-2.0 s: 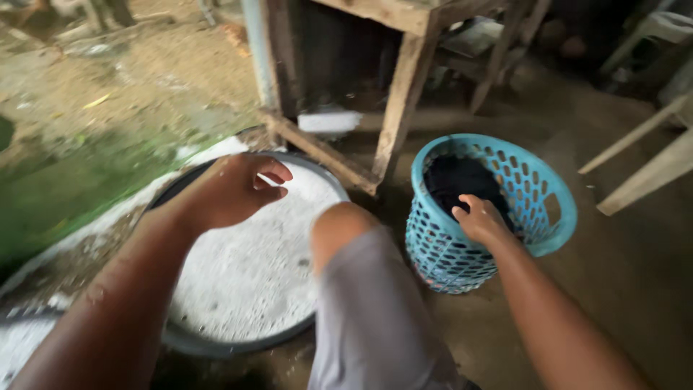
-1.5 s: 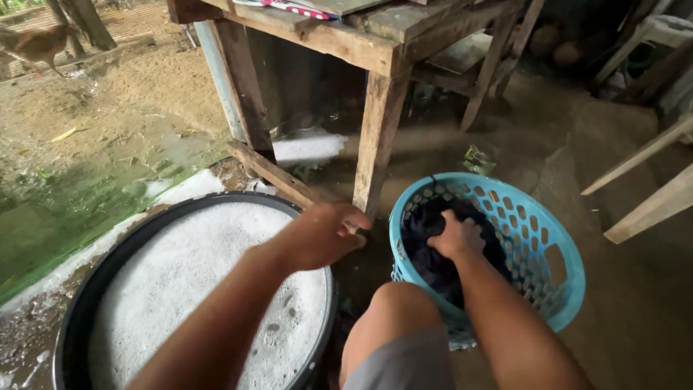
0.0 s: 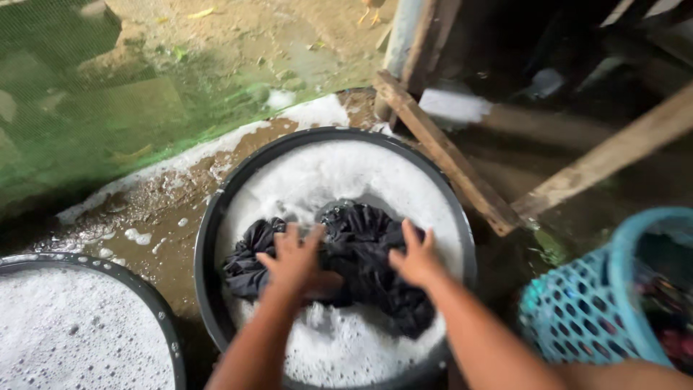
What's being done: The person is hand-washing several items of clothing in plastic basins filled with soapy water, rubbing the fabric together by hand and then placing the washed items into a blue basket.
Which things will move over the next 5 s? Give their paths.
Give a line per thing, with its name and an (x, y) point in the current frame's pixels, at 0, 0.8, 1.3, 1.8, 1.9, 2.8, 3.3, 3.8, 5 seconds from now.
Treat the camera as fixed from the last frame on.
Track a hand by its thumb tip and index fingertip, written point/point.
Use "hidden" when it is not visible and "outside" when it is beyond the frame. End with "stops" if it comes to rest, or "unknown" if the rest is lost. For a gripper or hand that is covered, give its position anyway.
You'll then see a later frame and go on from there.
black garment: (346, 260) (343, 304) (350, 284) (338, 235) (337, 231) (323, 272) (335, 278) (339, 288) (456, 184)
left hand: (335, 288)/(320, 233) (342, 322)/(342, 292) (353, 252)/(363, 216) (301, 190)/(303, 165) (272, 183)/(273, 161) (330, 260)/(312, 242) (314, 242)/(331, 243) (349, 294)/(337, 277) (422, 226)/(427, 190)
right hand: (392, 261)/(407, 223) (357, 280)/(358, 265) (385, 229)/(383, 217) (389, 280)/(388, 256) (410, 257)/(412, 242) (337, 261)/(336, 238) (344, 209)/(358, 211) (370, 267)/(366, 250) (525, 114)/(569, 91)

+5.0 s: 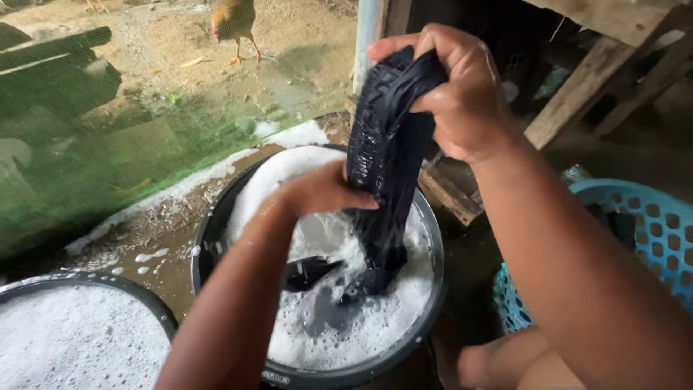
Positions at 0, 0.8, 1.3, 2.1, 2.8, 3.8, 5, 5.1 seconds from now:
black garment: (387, 163) (380, 140) (286, 202) (296, 287) (287, 285) (345, 311) (342, 316) (350, 290)
left hand: (374, 206)/(378, 178) (451, 5)/outside (179, 122)/(164, 106) (337, 302)/(328, 250) (324, 260)/(324, 267) (321, 280)/(329, 285) (354, 290)/(338, 278) (369, 279)/(344, 244)
right hand: (404, 98)/(420, 79) (313, 238)/(316, 229) (408, 158)/(403, 138) (376, 294)/(357, 259) (297, 288)/(297, 277) (377, 275)/(377, 274) (369, 265)/(367, 260) (369, 249)/(366, 245)

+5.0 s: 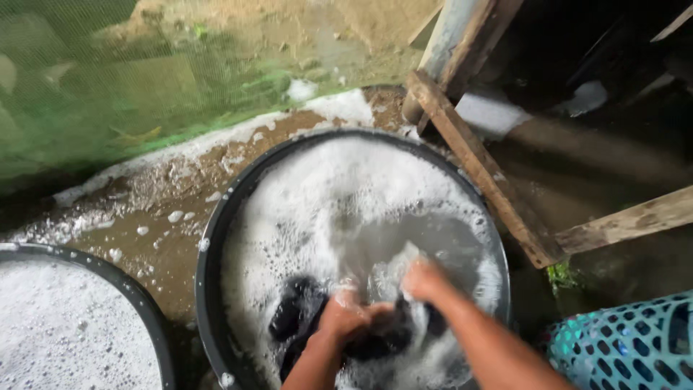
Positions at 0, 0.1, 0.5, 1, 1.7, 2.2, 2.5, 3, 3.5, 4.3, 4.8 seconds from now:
black garment: (363, 336) (378, 310) (455, 210) (350, 306) (397, 257) (503, 126) (427, 203) (408, 241) (417, 247) (466, 230) (369, 224)
left hand: (384, 312)/(365, 290) (408, 308)/(382, 256) (425, 294)/(416, 266) (358, 357)/(342, 315) (400, 316)/(361, 261) (405, 204)/(397, 168) (413, 188)/(395, 119) (351, 213)/(382, 172) (353, 145)/(367, 134) (426, 221)/(400, 193) (367, 187)/(354, 124)
right hand: (402, 279)/(399, 271) (407, 261)/(403, 254) (551, 105)/(535, 77) (389, 304)/(382, 296) (415, 228)/(411, 222) outside (500, 215)/(494, 203) (444, 230)/(436, 179) (470, 227)/(460, 197) (523, 154)/(531, 124) (472, 229)/(462, 214)

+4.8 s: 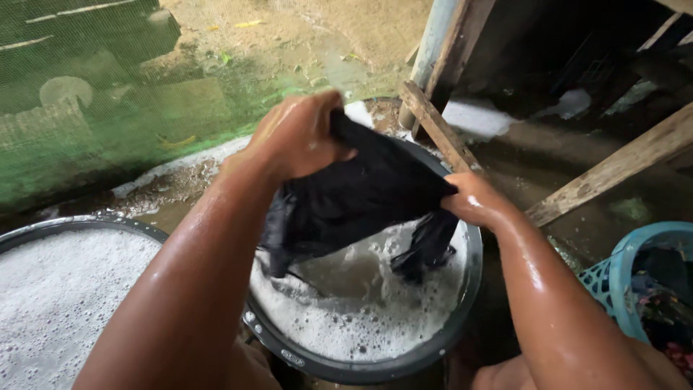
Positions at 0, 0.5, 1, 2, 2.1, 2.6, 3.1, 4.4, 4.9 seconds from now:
black garment: (357, 195) (323, 187) (313, 230) (354, 211) (358, 174) (352, 198) (341, 254) (396, 98) (380, 208)
left hand: (348, 158)/(339, 117) (277, 193)/(293, 157) (258, 195)/(282, 174) (343, 240)/(365, 186) (352, 218)/(361, 183) (358, 154)/(360, 120) (327, 223)/(354, 190) (395, 209)/(402, 184) (407, 228)/(410, 179)
right hand: (444, 203)/(436, 192) (502, 136)/(507, 148) (432, 240)/(434, 223) (377, 194)/(367, 180) (402, 144)/(386, 120) (379, 193)/(385, 84) (348, 276)/(335, 265) outside (442, 216)/(399, 240)

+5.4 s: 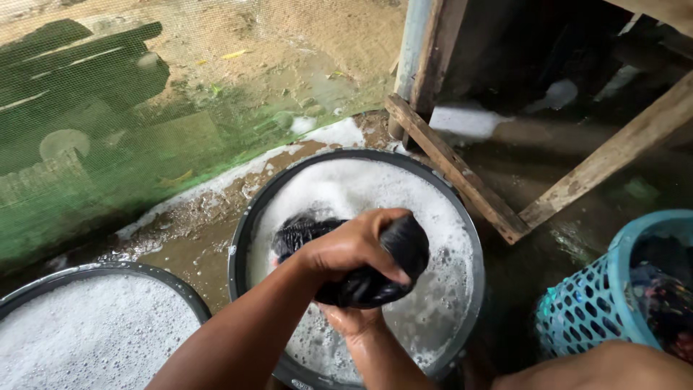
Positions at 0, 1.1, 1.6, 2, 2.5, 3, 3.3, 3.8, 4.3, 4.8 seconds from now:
black garment: (363, 265) (343, 224) (360, 183) (313, 168) (207, 266) hidden hidden hidden hidden hidden
dark floral garment: (666, 305) (666, 305) (666, 305) (666, 305) (666, 305) (666, 305) (666, 305) (678, 322) outside (433, 210)
blue denim garment: hidden hidden hidden hidden hidden hidden hidden hidden (676, 155) (368, 232)
left hand: (400, 280)/(418, 243) (351, 186)/(373, 205) (308, 143)/(359, 160) (264, 159)/(309, 171) (322, 187)/(292, 149) (354, 204)/(337, 192) (471, 241)/(471, 207) (537, 248)/(528, 225) (554, 224)/(537, 193) (381, 179)/(366, 176)
right hand: (371, 256)/(337, 245) (339, 253)/(345, 241) (393, 158)/(384, 162) (360, 171)/(343, 161) (244, 243)/(222, 240) (340, 228)/(330, 208) (619, 221)/(616, 209) (667, 299)/(667, 281) outside (460, 181)/(456, 179)

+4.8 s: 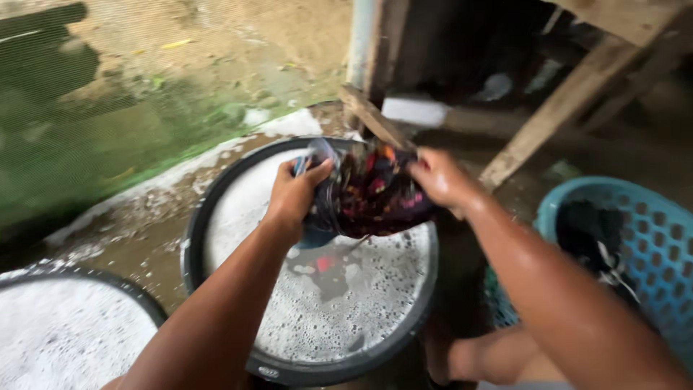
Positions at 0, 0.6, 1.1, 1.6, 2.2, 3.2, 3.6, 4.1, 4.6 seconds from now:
dark floral garment: (374, 190) (343, 276) (345, 301) (346, 275) (318, 243) (332, 279) (338, 247) (355, 208) (343, 290)
blue denim garment: (314, 217) (274, 233) stops
left hand: (328, 164)/(315, 163) (302, 261)/(309, 253) (307, 322)/(305, 306) (394, 268)/(421, 249) (279, 208)/(289, 196) (326, 307)/(329, 294) (360, 223)/(354, 189) (313, 242)/(340, 243) (324, 272)/(343, 278)
right hand: (408, 167)/(404, 166) (343, 305)/(345, 259) (373, 292)/(376, 286) (350, 294)/(357, 289) (351, 265)/(356, 267) (378, 300)/(370, 279) (349, 231)/(343, 210) (378, 171)/(377, 169) (355, 272)/(363, 250)

